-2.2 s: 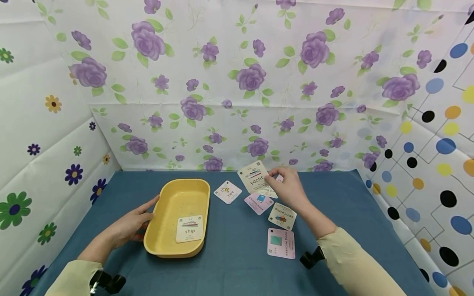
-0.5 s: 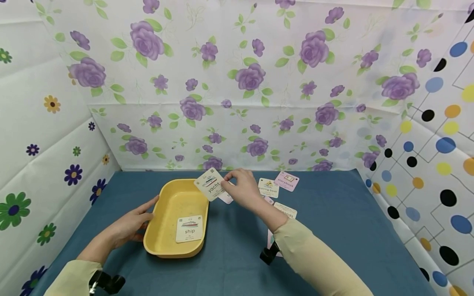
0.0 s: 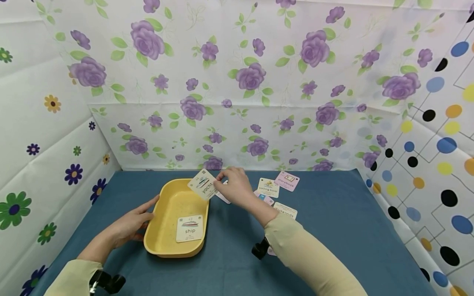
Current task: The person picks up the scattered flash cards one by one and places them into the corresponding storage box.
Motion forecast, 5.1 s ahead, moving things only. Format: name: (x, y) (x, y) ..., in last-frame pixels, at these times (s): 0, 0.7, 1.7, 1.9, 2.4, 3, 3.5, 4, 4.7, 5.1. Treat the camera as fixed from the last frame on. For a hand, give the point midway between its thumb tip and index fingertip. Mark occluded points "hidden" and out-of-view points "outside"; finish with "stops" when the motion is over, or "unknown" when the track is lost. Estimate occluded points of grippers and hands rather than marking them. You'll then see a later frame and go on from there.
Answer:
cream yacht flash card: (204, 185) (197, 189) (190, 210) (190, 213) (189, 216) (189, 220) stops
right hand: (214, 182) (205, 185) (197, 202) (197, 203) (193, 201) (191, 193) (194, 185) (196, 183) (213, 185) (225, 184)

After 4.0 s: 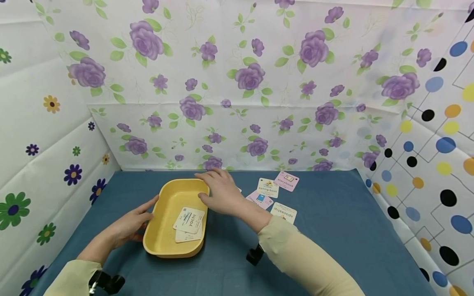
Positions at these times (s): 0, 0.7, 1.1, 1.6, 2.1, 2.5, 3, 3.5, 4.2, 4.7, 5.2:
right hand: (195, 184) (213, 185) (224, 184) (244, 181) (262, 185) (271, 191) (281, 196) (283, 204) (284, 213) stops

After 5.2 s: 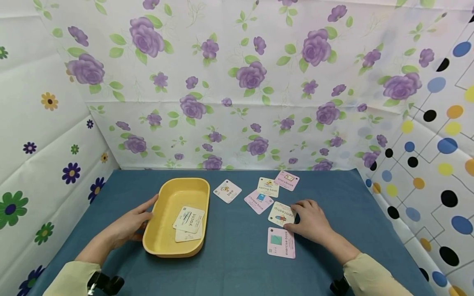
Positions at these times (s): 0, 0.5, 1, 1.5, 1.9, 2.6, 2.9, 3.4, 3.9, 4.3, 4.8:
cream spaceship flash card: (282, 215) (283, 214) (283, 214) (284, 213) (285, 212) (287, 206) (286, 203) (285, 200) (282, 197) (281, 195) (276, 192)
right hand: (284, 214) (285, 212) (287, 210) (290, 205) (292, 203) (295, 199) (294, 197) (293, 195) (291, 191) (290, 190) (286, 187)

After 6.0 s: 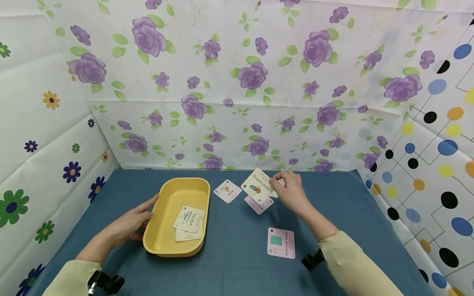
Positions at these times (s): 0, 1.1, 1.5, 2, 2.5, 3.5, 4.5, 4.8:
cream spaceship flash card: (258, 187) (234, 188) (227, 186) (213, 184) (204, 187) (189, 196) (185, 218) (188, 220)
right hand: (268, 181) (243, 181) (236, 179) (223, 177) (215, 179) (199, 185) (189, 204) (187, 205)

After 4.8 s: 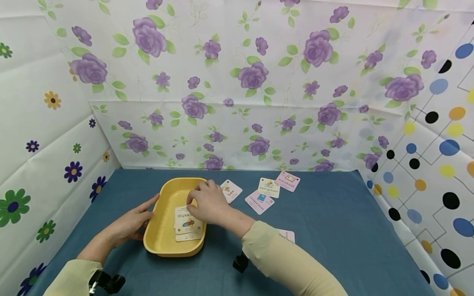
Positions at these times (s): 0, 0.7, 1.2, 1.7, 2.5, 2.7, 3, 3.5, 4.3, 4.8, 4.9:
right hand: (188, 205) (194, 192) (201, 186) (219, 186) (244, 187) (250, 188) (258, 192) (266, 204) (266, 227) (266, 235) (266, 236)

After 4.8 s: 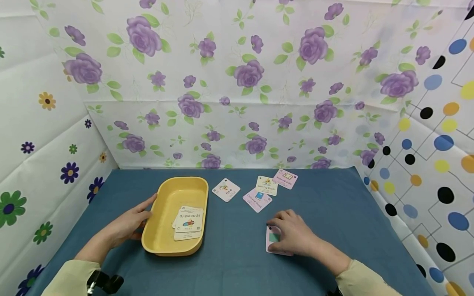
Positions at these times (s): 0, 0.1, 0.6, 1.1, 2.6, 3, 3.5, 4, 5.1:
pink exercise book flash card: (278, 241) (278, 241) (279, 241) (280, 241) (280, 241) (282, 240) (282, 236) (275, 230) (268, 210)
right hand: (264, 233) (264, 234) (264, 235) (265, 230) (267, 231) (269, 223) (273, 220) (273, 214) (273, 197)

